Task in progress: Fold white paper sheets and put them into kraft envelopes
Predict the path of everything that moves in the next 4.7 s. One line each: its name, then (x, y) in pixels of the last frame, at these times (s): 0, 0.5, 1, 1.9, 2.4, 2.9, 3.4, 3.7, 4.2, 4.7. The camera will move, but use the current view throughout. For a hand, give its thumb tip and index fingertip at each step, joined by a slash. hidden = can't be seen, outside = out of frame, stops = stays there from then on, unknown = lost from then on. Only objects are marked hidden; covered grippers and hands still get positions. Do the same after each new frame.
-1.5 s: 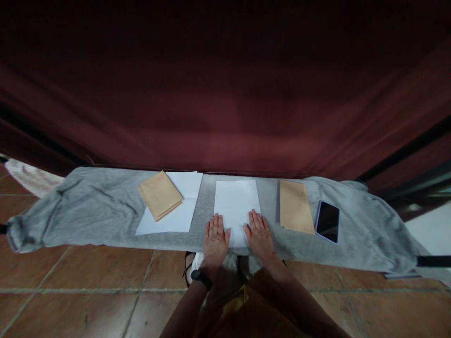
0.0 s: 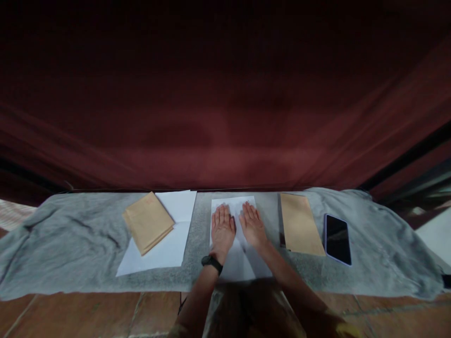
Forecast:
left hand: (228, 221)/(225, 207) (227, 212)/(224, 201) (215, 213)/(209, 204) (225, 261)/(218, 243) (213, 265)/(206, 247) (216, 262)/(209, 245) (227, 259)/(220, 242) (211, 249)/(211, 237) (214, 233)/(213, 236) (207, 218)/(201, 225)
right hand: (242, 218)/(243, 206) (238, 208)/(241, 198) (252, 208)/(257, 199) (255, 258)/(258, 241) (266, 265)/(267, 246) (259, 272)/(260, 251) (254, 267)/(257, 247) (264, 254)/(262, 238) (261, 227)/(259, 232) (263, 215)/(264, 220)

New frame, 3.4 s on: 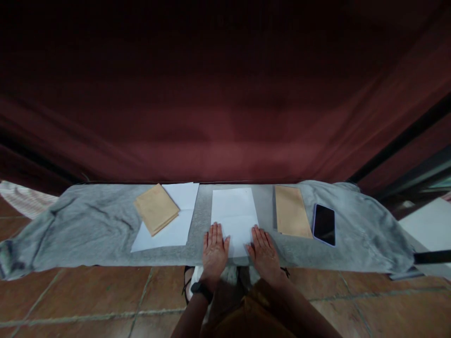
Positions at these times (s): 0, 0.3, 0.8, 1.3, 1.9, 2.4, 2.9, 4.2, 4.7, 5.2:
white paper sheet: (235, 221) (235, 221) (235, 222) (230, 217) (232, 226) (235, 227) (232, 231) stops
left hand: (226, 239)/(220, 226) (212, 231)/(212, 222) (215, 218)/(213, 221) (208, 202)/(203, 209) (216, 243)/(207, 246) (211, 240)/(210, 242) (208, 248)/(207, 251) (216, 245)/(211, 231) (236, 231)/(233, 218) (229, 231)/(231, 216)
right hand: (249, 246)/(252, 230) (258, 236)/(257, 223) (256, 214)/(255, 219) (256, 200)/(258, 205) (256, 237)/(258, 241) (259, 237)/(258, 240) (260, 241)/(257, 233) (248, 243)/(249, 228) (252, 243)/(254, 228) (231, 229)/(232, 218)

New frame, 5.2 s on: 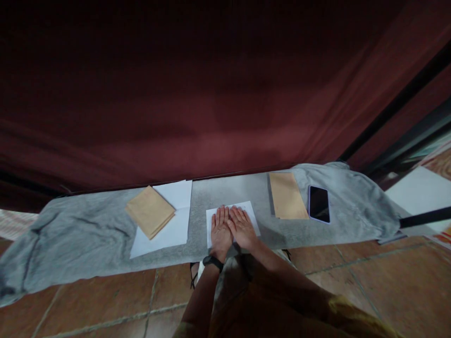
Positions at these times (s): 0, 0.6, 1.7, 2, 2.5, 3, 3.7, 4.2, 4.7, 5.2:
left hand: (228, 223)/(228, 209) (223, 221)/(216, 210) (233, 242)/(234, 224) (230, 240)/(225, 225) (218, 242)/(210, 230) (243, 226)/(237, 214) (225, 224)/(226, 211) (225, 222)/(221, 210) (218, 227)/(209, 217) (215, 236)/(207, 223)
right hand: (230, 222)/(230, 211) (238, 217)/(241, 205) (232, 239)/(230, 224) (241, 237)/(241, 221) (252, 235)/(252, 219) (251, 235)/(253, 219) (228, 223)/(228, 212) (237, 219)/(239, 205) (247, 220)/(251, 206) (254, 224)/(255, 210)

